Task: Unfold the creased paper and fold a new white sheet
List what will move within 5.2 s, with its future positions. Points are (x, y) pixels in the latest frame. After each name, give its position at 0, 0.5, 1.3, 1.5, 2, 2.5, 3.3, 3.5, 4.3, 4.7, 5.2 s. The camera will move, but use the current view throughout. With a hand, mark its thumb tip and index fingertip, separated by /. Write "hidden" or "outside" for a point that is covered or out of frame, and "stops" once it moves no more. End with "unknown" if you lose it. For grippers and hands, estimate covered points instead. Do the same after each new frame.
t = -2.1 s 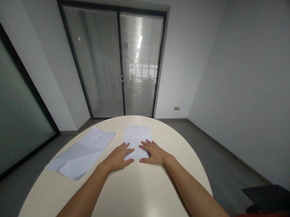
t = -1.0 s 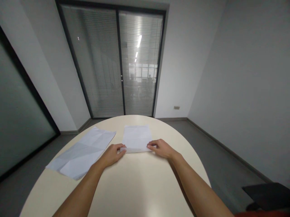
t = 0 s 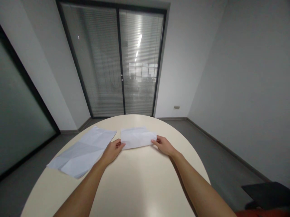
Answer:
white paper sheet: (137, 138) (137, 137) (138, 137) (138, 138) (138, 144) (137, 149) (138, 148) (139, 148) (141, 151) (140, 151) (137, 146)
left hand: (125, 143)/(121, 148) (127, 145)/(126, 144) (126, 143)/(122, 134) (125, 144)/(122, 134) (129, 146)/(128, 139) (133, 152)/(132, 143) (137, 153)/(136, 143) (136, 154)/(136, 144) (138, 157)/(138, 146) (137, 155)/(137, 145) (131, 148)/(131, 142)
right hand: (152, 141)/(151, 141) (152, 139)/(149, 137) (152, 137)/(153, 138) (152, 136)/(152, 136) (150, 139)/(149, 138) (142, 144)/(140, 137) (139, 151)/(139, 141) (146, 144)/(147, 137) (148, 143)/(148, 136) (144, 147)/(145, 139) (139, 158)/(136, 146)

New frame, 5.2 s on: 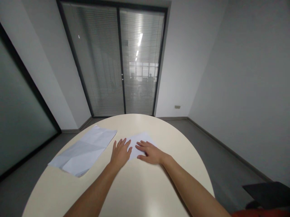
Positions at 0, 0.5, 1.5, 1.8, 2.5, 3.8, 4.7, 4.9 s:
white paper sheet: (137, 145) (138, 142) (137, 142) (136, 142) (137, 141) (144, 158) (138, 146) (137, 145)
left hand: (131, 147)/(131, 141) (137, 152)/(139, 149) (135, 154)/(135, 148) (134, 152)/(134, 150) (130, 148)/(131, 151) (137, 157)/(143, 149) (134, 151)/(133, 143) (135, 152)/(134, 142)
right hand: (139, 157)/(136, 145) (142, 153)/(139, 145) (141, 152)/(139, 152) (142, 151)/(140, 151) (150, 143)/(149, 144) (150, 140)/(150, 133) (142, 146)/(142, 138) (137, 154)/(136, 143)

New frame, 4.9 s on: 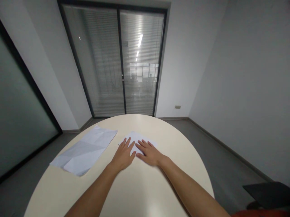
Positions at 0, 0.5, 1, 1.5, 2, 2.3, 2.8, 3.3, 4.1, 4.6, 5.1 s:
left hand: (134, 152)/(133, 142) (134, 151)/(131, 143) (132, 149)/(130, 142) (129, 148)/(131, 143) (133, 151)/(134, 152) (132, 149)/(133, 152) (133, 149)/(134, 149) (134, 149)/(136, 146) (136, 157)/(139, 150) stops
right hand: (137, 154)/(136, 143) (144, 147)/(147, 137) (144, 149)/(143, 141) (141, 159)/(138, 149) (143, 146)/(146, 152) (144, 145)/(145, 148) (144, 142)/(143, 141) (138, 148)/(135, 142) (142, 148)/(143, 140) stops

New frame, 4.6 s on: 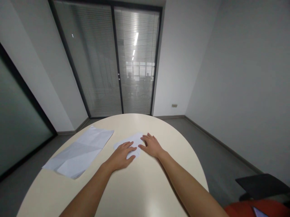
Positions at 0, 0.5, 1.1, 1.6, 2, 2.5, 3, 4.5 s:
white paper sheet: (133, 144) (134, 145) (134, 146) (134, 150) (133, 149) (133, 150) (133, 149) (129, 146)
left hand: (134, 156)/(137, 149) (135, 157)/(138, 148) (135, 160)/(138, 149) (134, 163)/(138, 151) (134, 163)/(137, 151) (133, 166)/(137, 152) (132, 163)/(135, 152) (129, 167)/(131, 158)
right hand: (139, 146)/(140, 138) (139, 148)/(140, 140) (140, 149)/(138, 142) (140, 145)/(138, 141) (140, 149)/(138, 142) (142, 154)/(138, 144) (141, 152)/(137, 146) (137, 157)/(136, 153)

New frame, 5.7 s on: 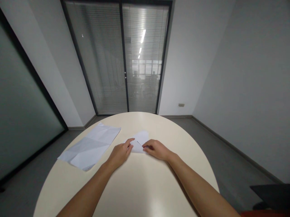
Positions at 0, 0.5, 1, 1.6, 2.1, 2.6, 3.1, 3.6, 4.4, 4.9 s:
white paper sheet: (139, 143) (139, 143) (138, 145) (138, 144) (138, 149) (140, 149) (149, 153) (141, 154) (142, 156) (140, 152)
left hand: (132, 146)/(134, 140) (132, 147)/(134, 140) (138, 152)/(138, 145) (135, 151)/(134, 143) (138, 160)/(141, 148) (136, 154)/(137, 144) (137, 151)/(139, 148) (139, 152)/(140, 149) (138, 157)/(144, 153) (136, 153)/(140, 149)
right hand: (144, 149)/(142, 149) (144, 152)/(140, 144) (143, 154)/(140, 148) (143, 153)/(140, 146) (143, 157)/(138, 146) (143, 157)/(139, 148) (145, 150)/(144, 144) (143, 150)/(145, 145) (146, 149)/(140, 141) (144, 148)/(140, 145)

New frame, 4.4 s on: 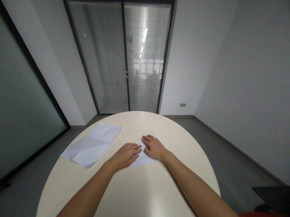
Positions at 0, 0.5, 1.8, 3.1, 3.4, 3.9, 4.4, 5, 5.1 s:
white paper sheet: (142, 155) (140, 152) (141, 146) (141, 148) (141, 147) (139, 147) (139, 146) stops
left hand: (138, 156)/(144, 152) (136, 152)/(140, 148) (136, 151)/(137, 150) (131, 148)/(135, 145) (130, 147)/(135, 147) (131, 149)/(134, 149) (137, 151)/(140, 145) (137, 151)/(136, 143) (137, 151)/(134, 143)
right hand: (146, 148)/(141, 141) (144, 148)/(141, 144) (147, 154)/(144, 147) (153, 144)/(147, 140) (150, 144)/(144, 141) (138, 153)/(139, 142) (140, 153)/(139, 143) (140, 151)/(144, 140) (141, 150)/(145, 139)

